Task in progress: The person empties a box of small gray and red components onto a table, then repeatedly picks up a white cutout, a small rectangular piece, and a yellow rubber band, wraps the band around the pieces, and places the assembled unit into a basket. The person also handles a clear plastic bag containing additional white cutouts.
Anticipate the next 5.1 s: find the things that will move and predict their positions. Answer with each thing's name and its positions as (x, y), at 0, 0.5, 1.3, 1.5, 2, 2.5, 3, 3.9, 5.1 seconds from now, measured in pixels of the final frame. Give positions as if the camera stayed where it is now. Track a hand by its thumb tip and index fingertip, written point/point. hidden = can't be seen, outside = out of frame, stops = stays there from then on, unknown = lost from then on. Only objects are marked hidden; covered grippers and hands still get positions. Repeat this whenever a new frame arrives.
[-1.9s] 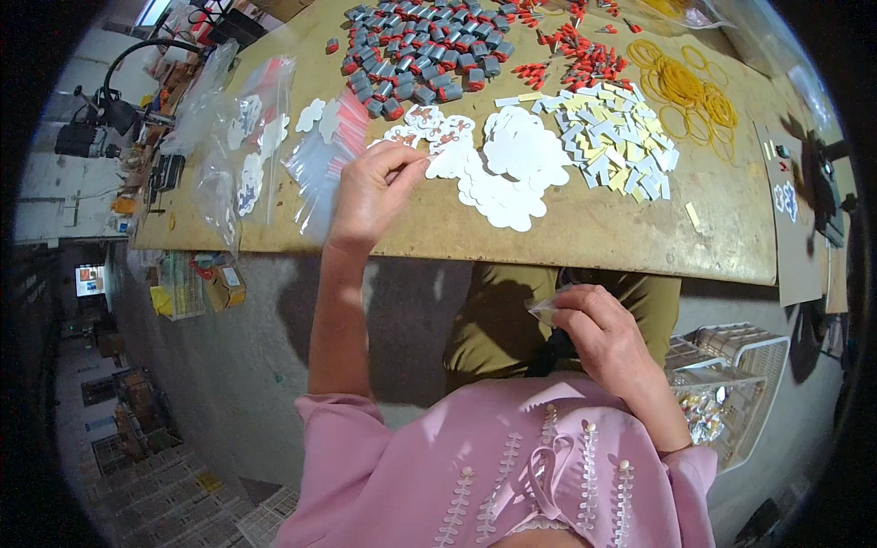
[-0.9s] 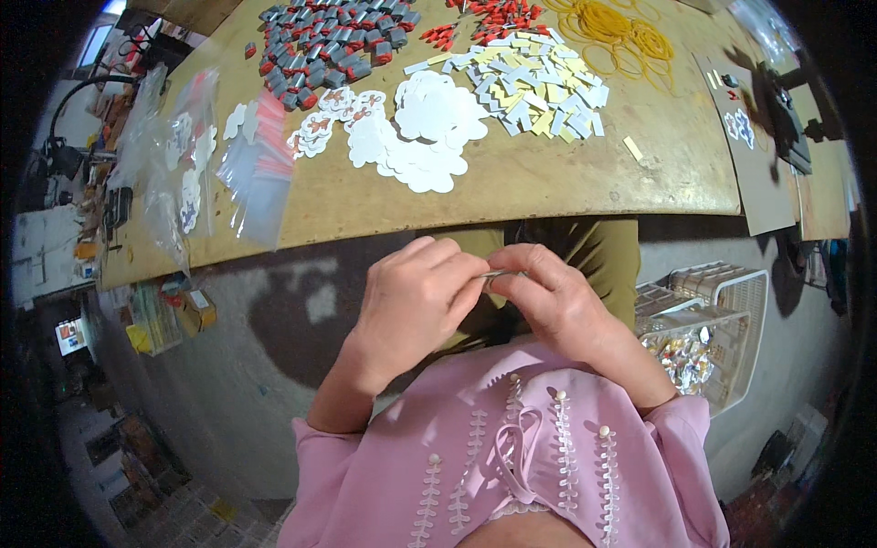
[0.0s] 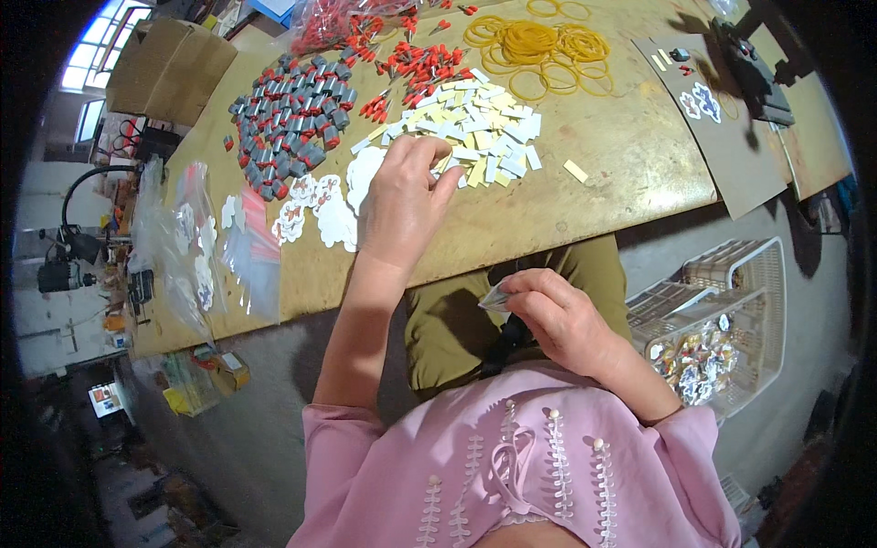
small clear zip bag: (495, 299) (501, 290) (494, 281) (483, 289) (482, 295) (485, 303) (491, 288) (489, 280) (518, 271)
small yellow and white rectangular pads: hidden (433, 154) (468, 276) (466, 283) (467, 297) hidden hidden hidden hidden
gray and red component: hidden hidden hidden hidden hidden hidden (325, 134) (485, 277) (516, 267)
left hand: (450, 167)/(444, 156) (439, 161)/(427, 159) (472, 283)/(472, 273) (465, 297)/(467, 276) (462, 305)/(468, 286) (474, 327)/(473, 305) (333, 144)/(322, 130) (454, 264)/(464, 240) (488, 262)/(492, 246)
right hand: (519, 315)/(516, 304) (526, 305)/(522, 297) (510, 301)/(498, 287) (498, 313)/(490, 297) (499, 317)/(484, 299) (503, 324)/(489, 308) (526, 302)/(509, 293) (518, 307)/(490, 292) (537, 298)/(516, 279)

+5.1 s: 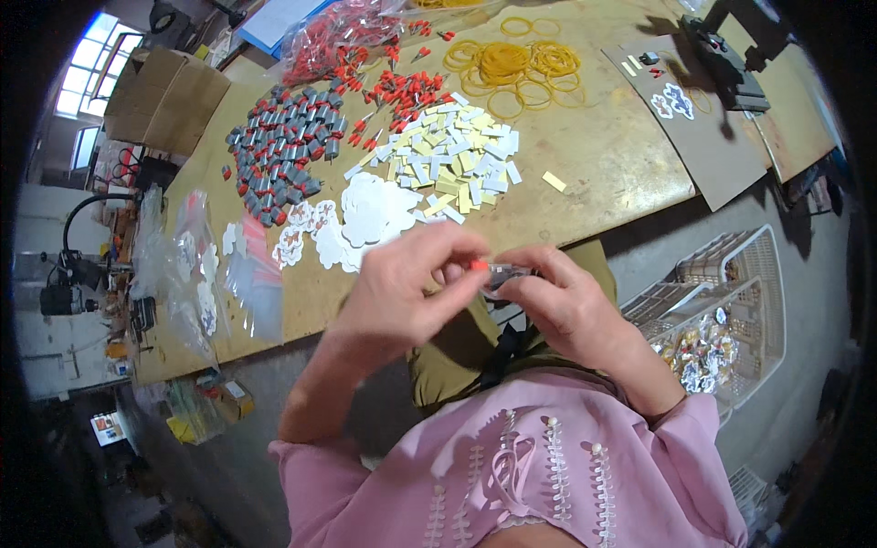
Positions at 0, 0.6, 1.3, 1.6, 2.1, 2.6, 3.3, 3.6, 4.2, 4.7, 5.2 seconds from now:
small clear zip bag: (504, 279) (516, 288) (548, 273) (544, 273) (545, 278) (566, 274) (523, 302) (498, 317) (490, 312) (498, 314) (483, 302)
small red-capped pins: (480, 267) (521, 283) hidden hidden hidden hidden hidden hidden hidden hidden (488, 297)
bunch of yellow rubber bands: (518, 99) (518, 99) (518, 99) (518, 99) (582, 151) (564, 130) (530, 273) (488, 296) (473, 293) stops
left hand: (474, 272)/(476, 256) (486, 119)/(504, 106) (562, 113)/(561, 102) (551, 110)/(545, 105) (558, 150)/(559, 141) (547, 128)/(540, 122) (506, 291)/(523, 277) (481, 339)/(473, 325) (475, 323)/(472, 304) (483, 335)/(478, 322) (479, 308)/(462, 271)
right hand: (524, 304)/(503, 287) (539, 311)/(522, 296) (567, 297)/(560, 280) (564, 297)/(556, 281) (568, 301)/(562, 285) (584, 292)/(582, 277) (529, 305)/(519, 288) (512, 328)/(493, 315) (503, 317)/(490, 306) (502, 327)/(493, 314) (504, 320)/(503, 308)

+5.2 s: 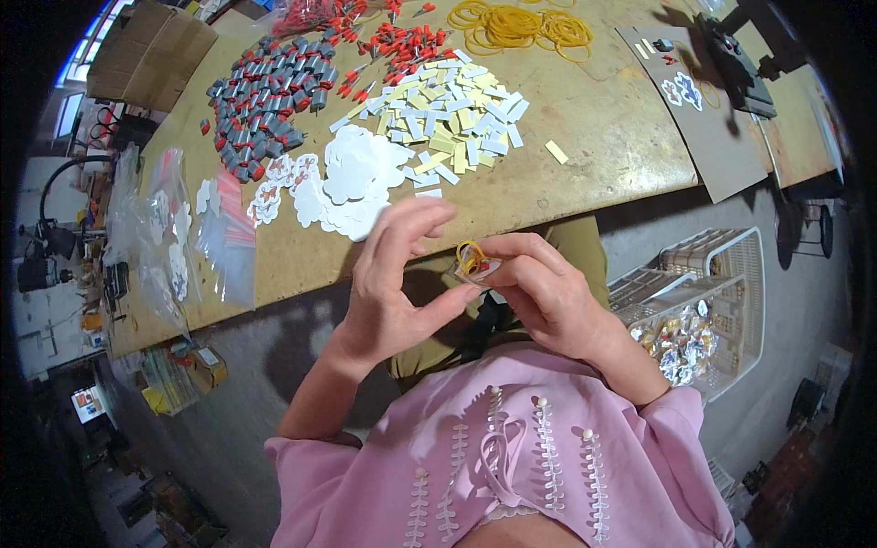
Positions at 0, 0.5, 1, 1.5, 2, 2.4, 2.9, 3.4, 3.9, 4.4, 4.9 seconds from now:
small clear zip bag: (476, 271) (471, 284) (471, 286) (477, 272) (480, 270) (488, 271) (488, 291) (511, 293) (687, 303) (680, 314) hidden
small yellow and white rectangular pads: hidden hidden hidden hidden hidden hidden (473, 247) (504, 276) hidden hidden hidden
bunch of yellow rubber bands: (470, 258) hidden hidden hidden (476, 266) (488, 259) (482, 302) (512, 302) hidden hidden hidden
left hand: (472, 277)/(457, 235) (472, 306)/(462, 277) (482, 309)/(465, 281) (465, 266)/(458, 257) (456, 249)/(454, 250) (472, 253)/(462, 248) (426, 263)/(476, 259) (494, 297)/(497, 273) (278, 228)/(269, 217) (233, 242)/(225, 233) (227, 240)/(222, 236)
right hand: (496, 292)/(498, 279) (489, 299)/(485, 288) (494, 290)/(487, 282) (493, 270)/(490, 257) (508, 234)/(502, 235) (496, 241)/(491, 243) (531, 314)/(527, 309) (518, 306)/(519, 241) (694, 307)/(696, 299) (671, 324)/(682, 323) (646, 301)/(669, 302)

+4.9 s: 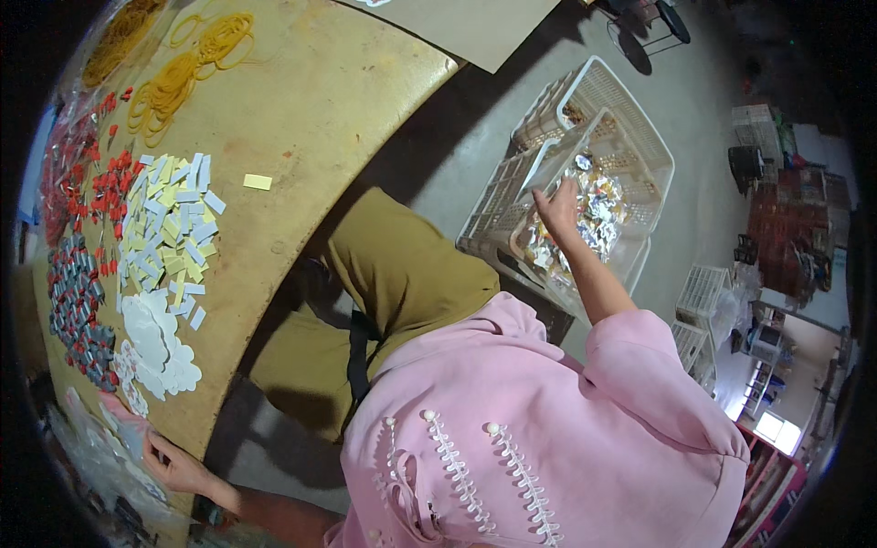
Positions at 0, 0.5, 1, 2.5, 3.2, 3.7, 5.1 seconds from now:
white plastic basket: (578, 192) (571, 167) (587, 195) (591, 170) (571, 201) stops
small clear zip bag: hidden hidden hidden (149, 436) (299, 383) (311, 347) (334, 376)
left hand: (149, 432)/(144, 429) (150, 446)/(149, 443) (164, 464)/(161, 461) (172, 438)/(171, 436) (333, 420)/(318, 413) (342, 381)/(327, 372) (352, 402)/(341, 404)
right hand: (538, 190)/(562, 175) (511, 173)/(526, 173) (541, 157)/(548, 161) (443, 140)/(435, 130) (320, 375)/(338, 384) (339, 342)/(350, 356) (373, 373)/(353, 375)

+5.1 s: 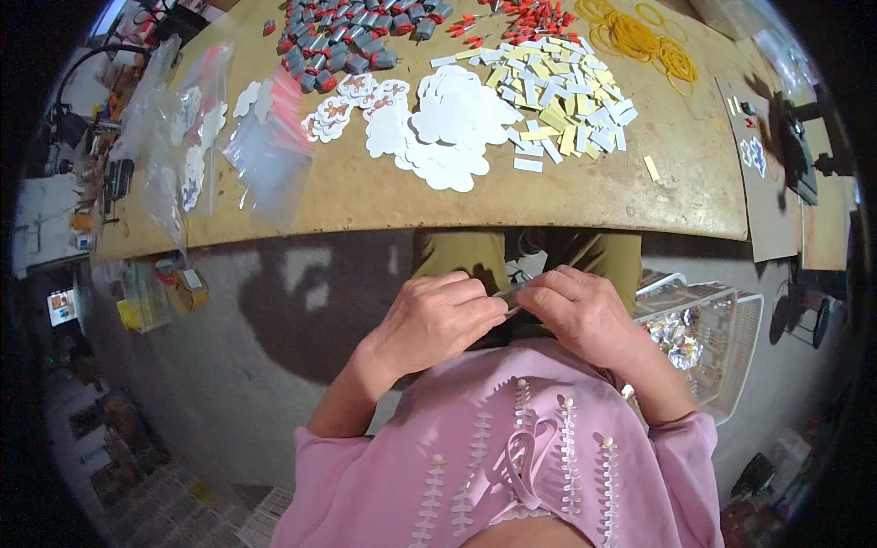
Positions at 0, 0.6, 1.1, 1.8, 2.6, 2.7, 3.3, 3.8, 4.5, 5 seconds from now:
small clear zip bag: (513, 290) (524, 295) (529, 271) (536, 279) (528, 273) (528, 274) (513, 287) (512, 281) (516, 268) (520, 269)
white cutout with purple cartoon figure: hidden (439, 128) (435, 123) (505, 267) (502, 268) (498, 269) (507, 284) (519, 275) (518, 264) (521, 266)
left hand: (500, 318)/(495, 311) (446, 139)/(436, 117) (395, 141)/(398, 128) (468, 275)/(464, 275) (478, 288)/(468, 284) (471, 287)/(462, 284) (468, 294)/(464, 291) (493, 303)/(495, 281) (495, 299)/(493, 294) (342, 127)/(332, 107)
right hand: (536, 316)/(528, 303) (553, 313)/(541, 302) (552, 294)/(543, 279) (533, 300)/(519, 287) (529, 298)/(516, 281) (527, 300)/(513, 284) (519, 310)/(506, 297) (518, 300)/(511, 285) (534, 301)/(524, 284) (547, 291)/(534, 281)

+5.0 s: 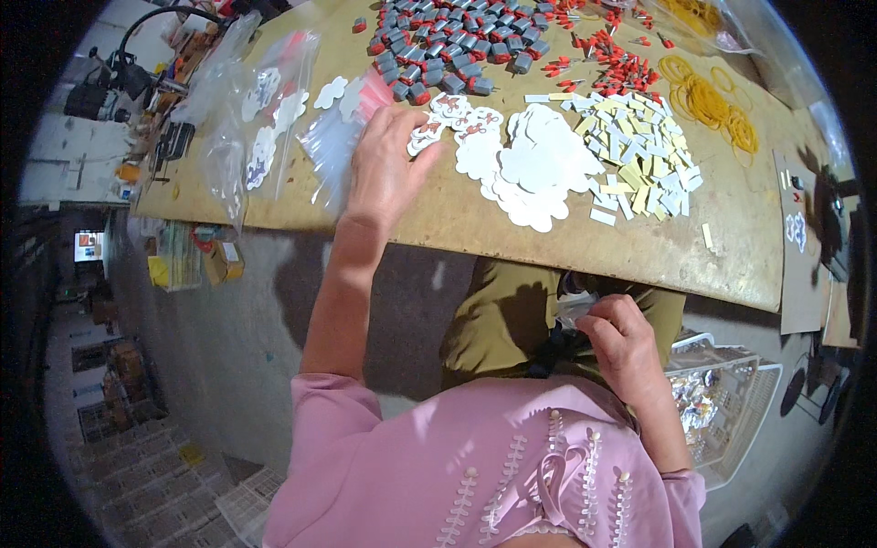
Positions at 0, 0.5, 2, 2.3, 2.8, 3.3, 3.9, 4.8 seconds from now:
small clear zip bag: (574, 310) (567, 314) (560, 316) (561, 317) (562, 315) (562, 313) (572, 298) (597, 315)
left hand: (431, 142)/(424, 120) (423, 126)/(415, 122) (431, 141)/(423, 133) (428, 139)/(424, 134) (428, 140)/(429, 131) (429, 141)/(428, 134) (421, 151)/(424, 142) (569, 322)/(589, 313)
right hand: (593, 334)/(585, 323) (586, 338)/(579, 324) (575, 339)/(567, 327) (574, 340)/(567, 327) (573, 340)/(566, 328) (573, 338)/(567, 326) (587, 331)/(584, 316) (589, 350)/(591, 330)

